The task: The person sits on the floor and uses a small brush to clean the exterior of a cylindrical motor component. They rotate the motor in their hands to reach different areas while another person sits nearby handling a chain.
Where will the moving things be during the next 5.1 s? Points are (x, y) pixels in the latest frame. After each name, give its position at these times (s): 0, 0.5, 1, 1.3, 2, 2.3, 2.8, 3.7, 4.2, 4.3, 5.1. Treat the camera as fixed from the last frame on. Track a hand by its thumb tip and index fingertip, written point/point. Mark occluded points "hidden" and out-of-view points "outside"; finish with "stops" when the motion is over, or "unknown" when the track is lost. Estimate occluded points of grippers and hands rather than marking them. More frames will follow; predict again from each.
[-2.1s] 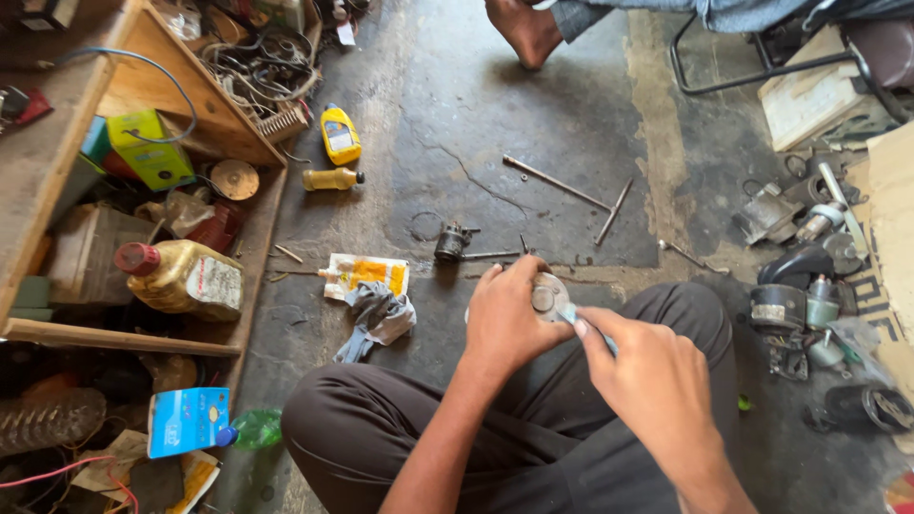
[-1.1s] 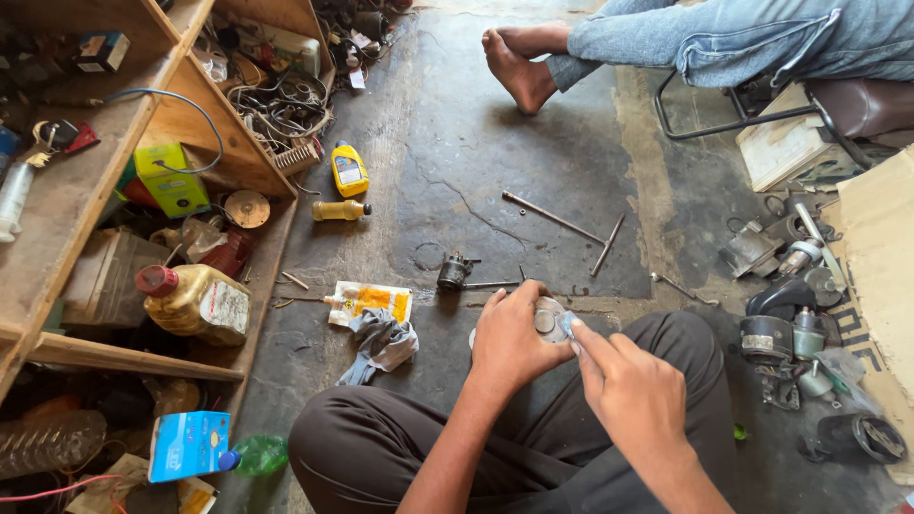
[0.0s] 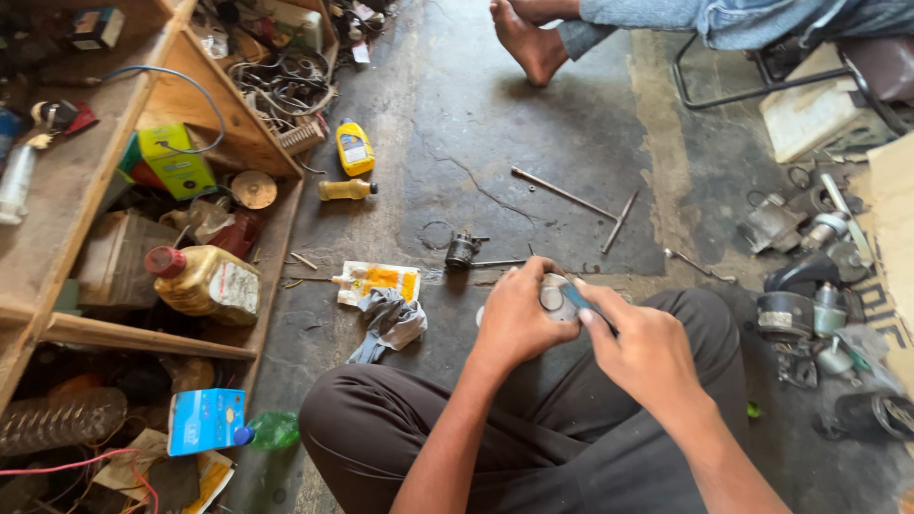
small blue brush: (581, 301) (580, 302) (578, 300) (580, 300) (576, 295) (576, 300) (579, 301) (583, 301) (606, 300) (599, 303) (585, 298)
left hand: (576, 321)/(554, 274) (577, 326)/(559, 269) (574, 327)/(555, 265) (578, 328)/(558, 255) (576, 326)/(557, 250) (576, 327)/(558, 247) (574, 329)/(555, 246) (577, 329)/(542, 228) (570, 344)/(555, 277) (562, 346)/(560, 276) (570, 325)/(545, 272)
right hand: (583, 311)/(579, 280) (586, 317)/(583, 285) (582, 318)/(582, 289) (582, 316)/(581, 286) (583, 315)/(584, 284) (584, 320)/(587, 288) (584, 320)/(581, 288) (590, 317)/(577, 285) (613, 312)/(600, 283) (607, 317)/(594, 288) (601, 310)/(586, 284)

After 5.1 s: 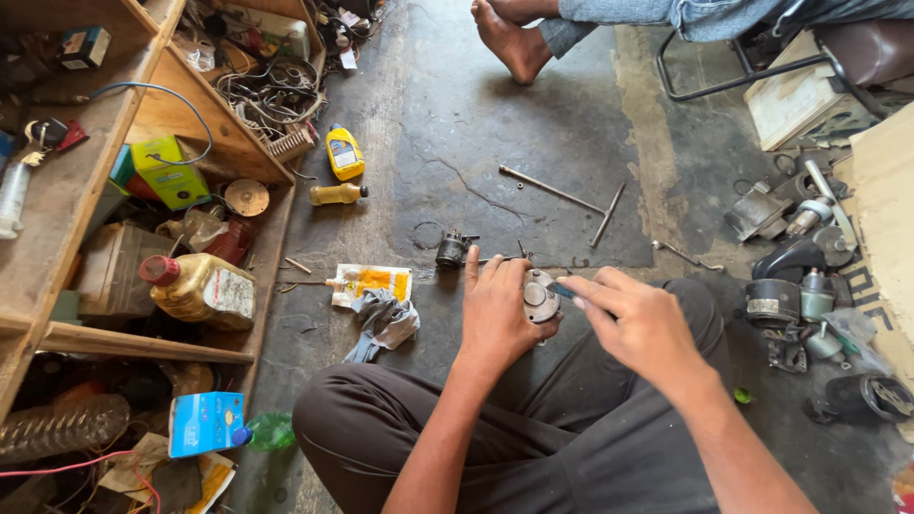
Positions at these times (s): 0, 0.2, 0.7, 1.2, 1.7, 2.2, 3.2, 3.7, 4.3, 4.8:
small blue brush: (566, 291) (562, 288) (571, 291) (585, 295) (582, 303) (574, 297) (564, 295) (563, 297) (563, 294) (568, 299)

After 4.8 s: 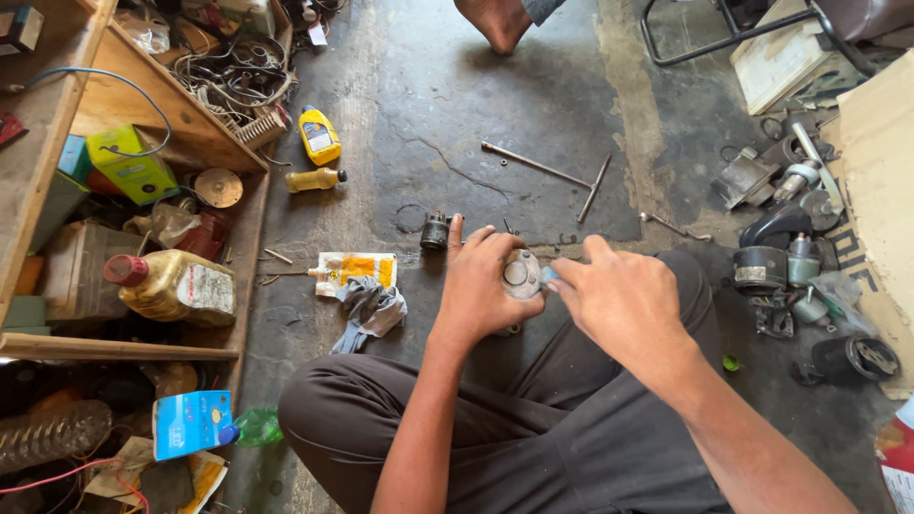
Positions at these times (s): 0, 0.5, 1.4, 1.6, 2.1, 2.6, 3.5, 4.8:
small blue brush: (551, 276) (552, 274) (546, 266) (536, 259) (529, 260) (525, 264) (533, 265) (537, 265)
left hand: (538, 293)/(519, 246) (538, 294)/(521, 246) (539, 291)/(519, 244) (538, 293)/(516, 227) (534, 293)/(491, 243) stops
right hand: (549, 283)/(553, 265) (551, 283)/(555, 268) (545, 274)/(552, 262) (541, 269)/(545, 254) (542, 274)/(528, 242) (535, 270)/(526, 250) (542, 274)/(534, 251) (543, 270)/(536, 251)

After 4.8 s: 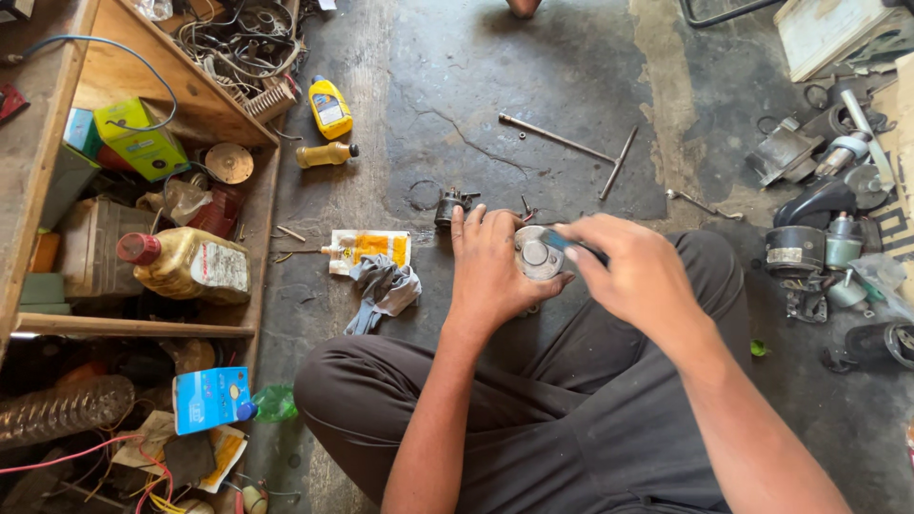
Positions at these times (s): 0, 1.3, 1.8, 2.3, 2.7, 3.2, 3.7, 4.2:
small blue brush: (564, 244) (542, 224) (541, 221) (549, 227) (561, 243) (564, 241) (564, 239) (559, 233)
right hand: (570, 250)/(564, 230) (549, 233)/(542, 210) (546, 228)/(540, 203) (557, 240)/(550, 213) (570, 254)/(563, 225) (574, 252)/(567, 226) (566, 246)/(564, 221) (553, 238)/(548, 211)

